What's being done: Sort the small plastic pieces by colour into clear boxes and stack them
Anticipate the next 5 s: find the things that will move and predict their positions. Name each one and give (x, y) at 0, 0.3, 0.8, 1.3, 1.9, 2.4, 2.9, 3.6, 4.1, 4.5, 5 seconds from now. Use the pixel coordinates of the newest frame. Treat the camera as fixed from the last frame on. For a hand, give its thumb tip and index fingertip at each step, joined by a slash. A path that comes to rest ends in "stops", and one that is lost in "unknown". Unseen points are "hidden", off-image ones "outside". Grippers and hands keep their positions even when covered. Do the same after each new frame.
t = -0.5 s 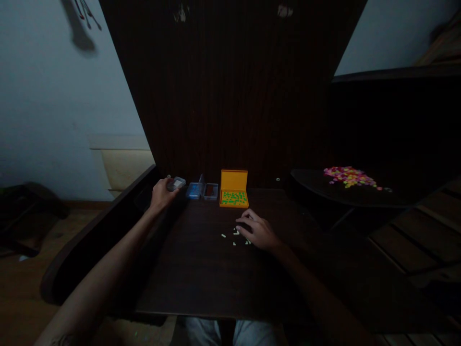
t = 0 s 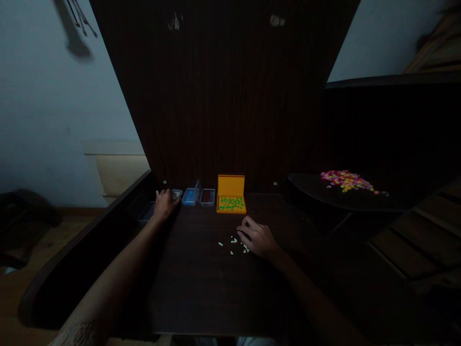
large clear hinged box: (146, 212) (146, 212) (154, 209) (162, 199) (238, 219) (236, 221) (234, 223) (224, 216) stops
left hand: (179, 199)/(172, 195) (179, 201)/(172, 195) (162, 215)/(156, 216) (168, 211)/(167, 214) (225, 230)/(231, 231) (230, 235)/(229, 217) (230, 236)/(225, 210) (224, 228)/(216, 204) stops
right hand: (241, 232)/(237, 231) (243, 232)/(238, 231) (250, 228)/(241, 226) (248, 228)/(239, 227) (247, 214)/(244, 212) (247, 213)/(241, 218) (245, 215)/(239, 224) (247, 249)/(242, 239) (248, 242)/(245, 241) (247, 242)/(245, 244) (247, 240)/(242, 244)

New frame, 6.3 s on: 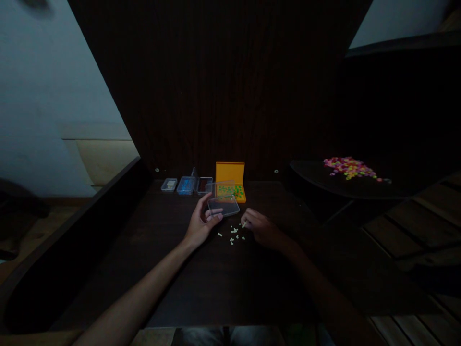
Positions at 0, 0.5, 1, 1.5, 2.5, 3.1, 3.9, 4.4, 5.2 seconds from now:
large clear hinged box: (223, 205) (240, 218) (239, 217) (217, 202) (220, 204) (227, 213) stops
bunch of small pale green plastic pieces: (243, 225) (240, 219) (236, 218) (216, 204) (218, 205) (226, 214) stops
left hand: (223, 216)/(212, 194) (243, 233)/(232, 206) (240, 230)/(230, 204) (218, 211)/(208, 192) (220, 214)/(210, 194) (223, 223)/(221, 205) (224, 235)/(222, 228) (234, 243)/(237, 239) (223, 238)/(227, 240)
right hand: (248, 224)/(244, 229) (242, 218)/(240, 223) (241, 218)/(235, 214) (240, 242)/(230, 223) (243, 230)/(236, 238) (241, 231)/(235, 235) (243, 235)/(235, 230) (241, 234)/(237, 236) (244, 236)/(239, 236)

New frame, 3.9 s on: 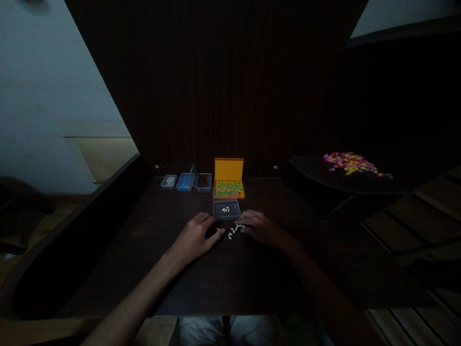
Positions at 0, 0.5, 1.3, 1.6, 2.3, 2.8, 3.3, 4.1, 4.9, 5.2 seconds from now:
left hand: (222, 230)/(220, 223) (232, 237)/(236, 234) (222, 233)/(226, 235) (219, 232)/(225, 236) (221, 207)/(224, 209) (217, 206)/(224, 206) (234, 241)/(236, 232) (231, 235)/(234, 237) (230, 234)/(234, 237) (234, 237)/(236, 236)
right hand: (242, 230)/(233, 225) (240, 229)/(235, 231) (242, 231)/(238, 231) (241, 229)/(238, 230) (242, 229)/(241, 231) (242, 229)/(240, 229) (243, 227)/(241, 229) (243, 216)/(244, 222) (240, 208)/(234, 208) (243, 230)/(239, 228)

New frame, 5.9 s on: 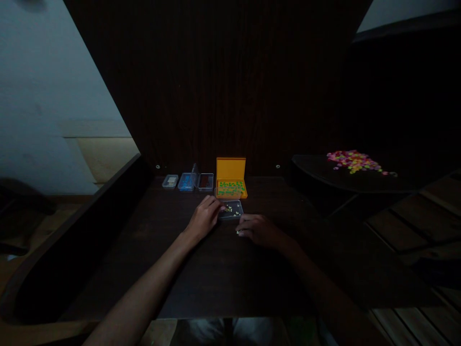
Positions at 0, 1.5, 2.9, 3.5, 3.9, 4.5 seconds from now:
left hand: (223, 208)/(225, 212) (233, 229)/(234, 231) (214, 199)/(217, 200) (224, 221)/(212, 186) (222, 221)/(215, 188) (222, 221)/(227, 206)
right hand: (239, 234)/(236, 235) (240, 232)/(238, 236) (238, 205)/(233, 206) (236, 217)/(247, 188) (237, 220)/(247, 187) (236, 221)/(230, 204)

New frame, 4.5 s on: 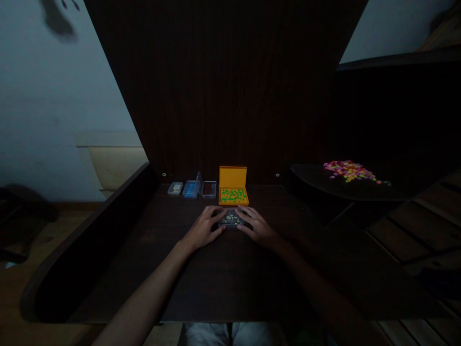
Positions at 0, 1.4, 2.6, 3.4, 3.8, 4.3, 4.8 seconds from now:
large clear hinged box: (230, 218) (230, 217) (230, 217) (229, 217) (229, 221) (220, 223) (189, 213)
bunch of small pale green plastic pieces: (230, 219) hidden hidden hidden hidden (222, 225) (192, 214)
left hand: (225, 227)/(229, 213) (224, 228)/(232, 218) (224, 227)/(232, 219) (227, 229)/(232, 218) (228, 230)/(232, 218) (221, 232)/(220, 221) (194, 215)/(190, 209)
right hand: (238, 227)/(233, 211) (236, 227)/(228, 216) (236, 227)/(229, 216) (235, 227)/(229, 217) (234, 230)/(228, 217) (243, 211)/(237, 206) (245, 194)/(242, 189)

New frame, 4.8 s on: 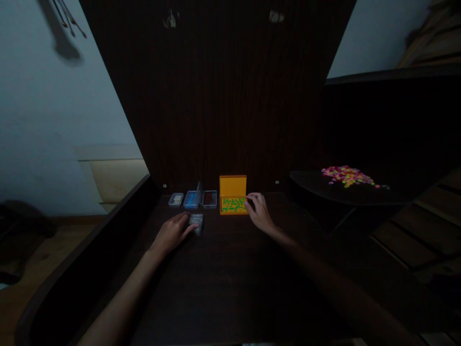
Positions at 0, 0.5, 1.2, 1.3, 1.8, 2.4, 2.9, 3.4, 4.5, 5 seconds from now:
yellow hinged box of green pieces: (233, 203) (235, 203) (235, 205) (235, 206) (235, 204) (239, 201) (242, 197) stops
clear box of dark red pieces: (210, 199) (210, 199) (210, 199) (210, 199) (210, 199) (210, 199) (210, 199) (210, 199) (215, 199) (218, 203)
left hand: (197, 226)/(192, 220) (228, 214)/(224, 208) (231, 213)/(221, 195) (231, 212)/(220, 193) (230, 212)/(228, 204) (234, 211)/(235, 206) (238, 206)/(239, 202) (227, 205)/(227, 193) (219, 204)/(210, 185) (215, 212)/(215, 194)
right hand: (247, 203)/(244, 198) (244, 183)/(241, 173) (246, 195)/(242, 195) (246, 199)/(241, 198) (246, 211)/(242, 208) (250, 209)/(248, 205) (254, 204)/(251, 200) stops

